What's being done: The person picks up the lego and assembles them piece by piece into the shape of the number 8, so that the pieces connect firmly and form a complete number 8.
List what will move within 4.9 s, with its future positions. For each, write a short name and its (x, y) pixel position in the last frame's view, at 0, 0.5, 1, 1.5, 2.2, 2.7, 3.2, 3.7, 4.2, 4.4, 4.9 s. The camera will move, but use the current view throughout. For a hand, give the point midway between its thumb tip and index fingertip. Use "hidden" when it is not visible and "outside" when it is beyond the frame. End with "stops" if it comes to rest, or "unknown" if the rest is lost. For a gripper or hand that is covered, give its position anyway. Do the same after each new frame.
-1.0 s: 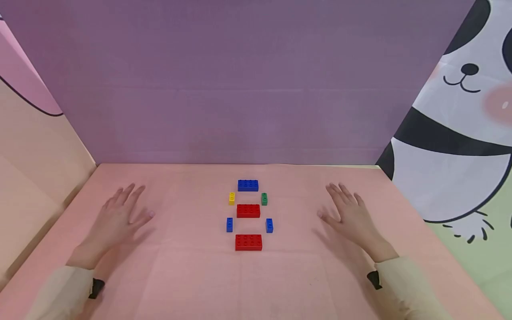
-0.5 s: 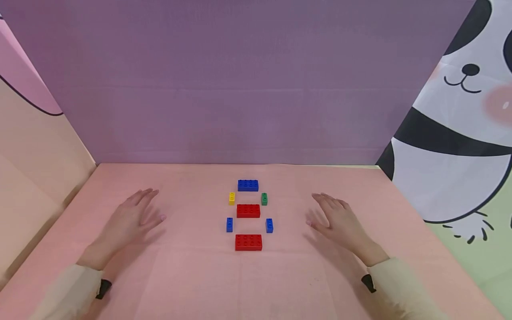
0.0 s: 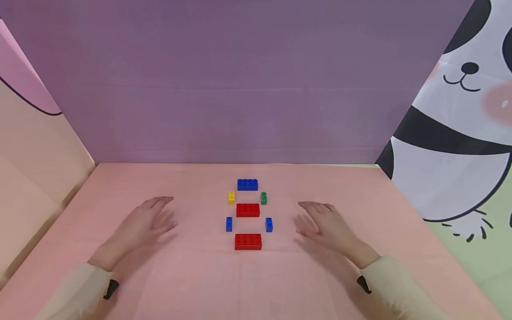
left hand: (188, 209) (203, 216) (216, 219) (226, 217) (239, 218) (242, 223) (243, 221) (242, 222) (240, 218) (239, 216) (243, 226)
right hand: (307, 215) (293, 223) (280, 229) (270, 232) (266, 237) stops

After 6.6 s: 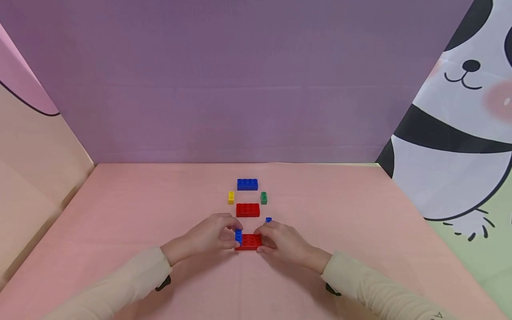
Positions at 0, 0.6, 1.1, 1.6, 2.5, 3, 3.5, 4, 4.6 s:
right hand: (266, 241) (266, 241) (266, 241) (266, 241) (268, 237) (272, 222) (275, 220) stops

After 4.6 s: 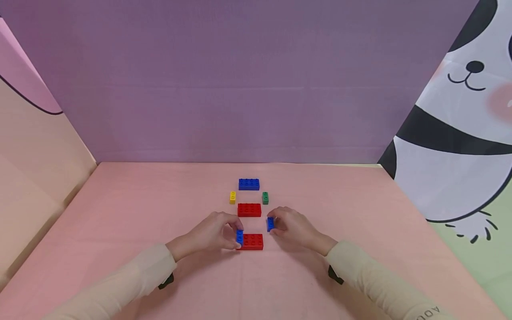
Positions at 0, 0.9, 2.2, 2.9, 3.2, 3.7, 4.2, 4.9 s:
small blue lego brick: (270, 224) (269, 219) (261, 237) stops
right hand: (278, 223) (277, 218) (270, 234) stops

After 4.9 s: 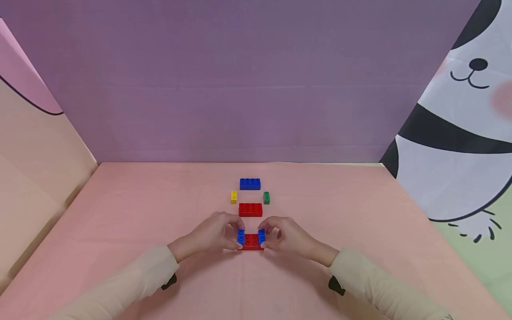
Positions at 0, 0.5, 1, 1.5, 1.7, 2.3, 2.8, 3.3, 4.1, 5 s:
left hand: (254, 237) (254, 237) (254, 237) (254, 235) (255, 232) (253, 209) stops

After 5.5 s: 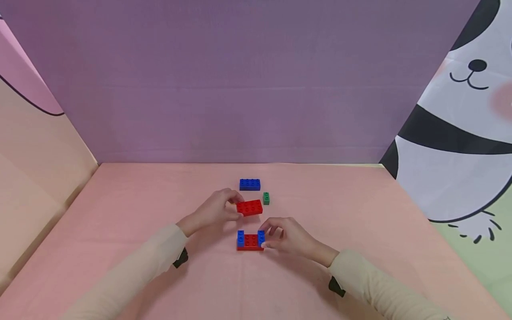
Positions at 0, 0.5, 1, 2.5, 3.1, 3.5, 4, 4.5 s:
large red lego brick: (250, 208) (248, 209) (246, 213) (251, 232) stops
left hand: (253, 208) (252, 209) (249, 213) (254, 231) stops

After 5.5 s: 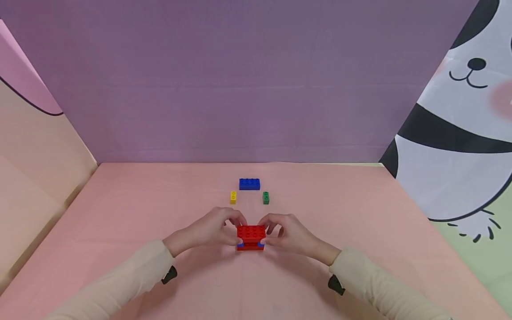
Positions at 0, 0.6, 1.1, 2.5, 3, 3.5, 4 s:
left hand: (255, 232) (255, 232) (254, 232) (254, 230) (251, 220) (246, 201) (244, 190)

